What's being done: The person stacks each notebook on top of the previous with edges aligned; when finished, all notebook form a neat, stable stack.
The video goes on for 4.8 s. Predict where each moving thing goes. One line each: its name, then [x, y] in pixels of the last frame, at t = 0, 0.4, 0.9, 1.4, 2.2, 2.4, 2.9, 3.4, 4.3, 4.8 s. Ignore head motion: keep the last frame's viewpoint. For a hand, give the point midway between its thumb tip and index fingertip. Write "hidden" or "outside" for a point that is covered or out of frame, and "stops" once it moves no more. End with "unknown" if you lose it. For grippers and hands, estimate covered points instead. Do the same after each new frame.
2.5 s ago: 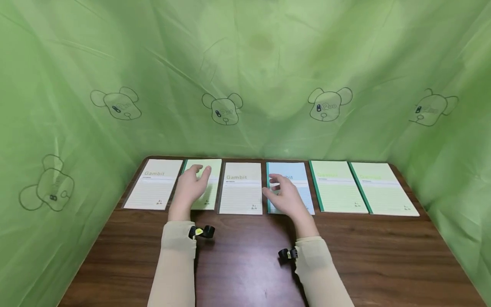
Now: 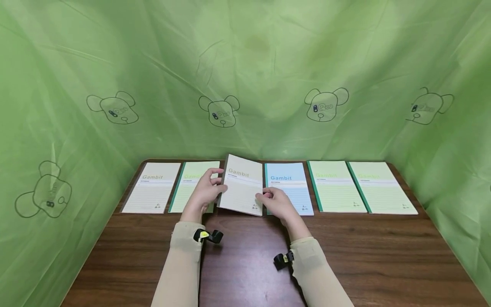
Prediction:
beige notebook with grey spine: [242, 184] [240, 172] [250, 165] [265, 164] [282, 174] [285, 177] [289, 183] [290, 184] stops
left hand: [223, 178] [220, 167] [228, 165] [241, 168] [263, 179] [266, 182] [269, 186] [270, 188] [270, 191] [270, 195]
right hand: [259, 193] [258, 184] [269, 173] [283, 171] [300, 181] [302, 184] [306, 188] [307, 189] [305, 193] [305, 194]

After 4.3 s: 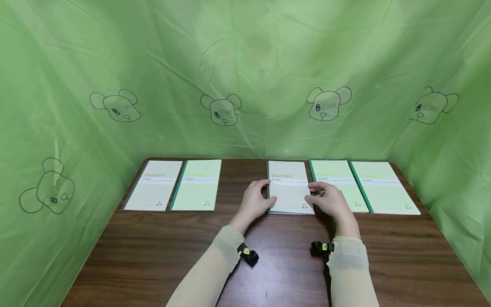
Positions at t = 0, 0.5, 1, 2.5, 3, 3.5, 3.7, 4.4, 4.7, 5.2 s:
beige notebook with grey spine: [290, 186] [290, 187] [290, 188] [305, 193] stops
left hand: [271, 190] [271, 194] [271, 194] [274, 190] [295, 184] [318, 185] [324, 189] [331, 198] [333, 199] [335, 202]
right hand: [307, 192] [307, 193] [306, 193] [312, 186] [336, 186] [369, 193] [372, 196] [368, 198] [369, 199] [366, 193]

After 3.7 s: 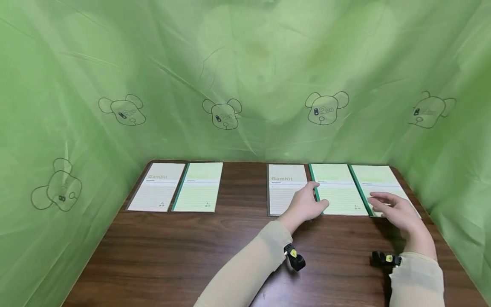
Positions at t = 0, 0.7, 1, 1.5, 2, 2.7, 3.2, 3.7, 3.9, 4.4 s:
light green notebook: [338, 189] [338, 189] [338, 189] [337, 188] [336, 189] [331, 187] [336, 179] [330, 178] [323, 175] [300, 170]
left hand: [323, 191] [329, 200] [331, 201] [333, 204] [338, 206] [329, 195] [324, 192] [314, 196] [305, 193] [282, 190]
right hand: [371, 199] [367, 201] [368, 201] [364, 196] [360, 197] [348, 197] [353, 187] [347, 193] [340, 189] [318, 180]

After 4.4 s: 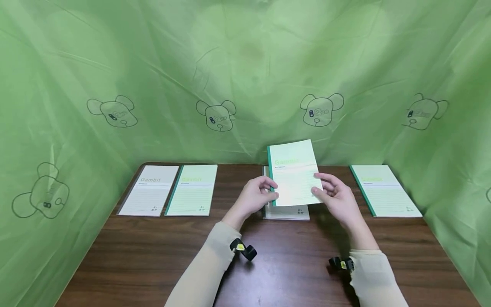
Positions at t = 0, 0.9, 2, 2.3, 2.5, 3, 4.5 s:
light green notebook: [295, 172] [285, 181] [286, 190] stops
left hand: [278, 192] [267, 195] [268, 202] [267, 203] [266, 203] [266, 202] [271, 191]
right hand: [314, 182] [304, 190] [303, 201] [303, 204] [303, 204] [303, 204] [330, 197]

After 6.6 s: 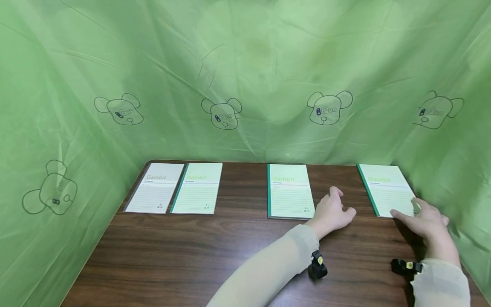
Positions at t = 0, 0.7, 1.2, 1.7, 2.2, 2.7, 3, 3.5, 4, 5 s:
light green notebook: [389, 190] [358, 195] [357, 197] [360, 193] [361, 187] [346, 180] [329, 176] [303, 167] [291, 182] [290, 190]
left hand: [348, 203] [348, 205] [345, 199] [343, 199] [341, 194] [328, 191] [309, 187] [283, 179] [275, 193] [271, 200]
right hand: [409, 205] [377, 210] [373, 210] [385, 204] [384, 202] [367, 195] [348, 191] [319, 184] [306, 197] [305, 204]

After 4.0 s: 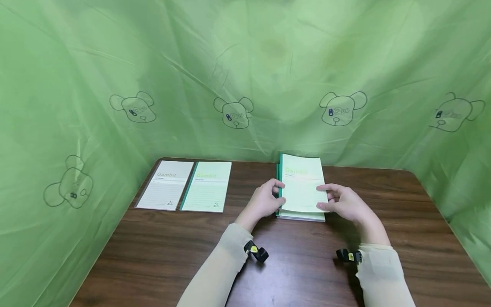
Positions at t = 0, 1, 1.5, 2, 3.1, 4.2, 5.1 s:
left hand: [285, 194] [280, 200] [280, 201] [280, 202] [210, 187] [186, 200] [191, 201]
right hand: [316, 198] [315, 205] [315, 204] [314, 204] [240, 202] [218, 207] [227, 202]

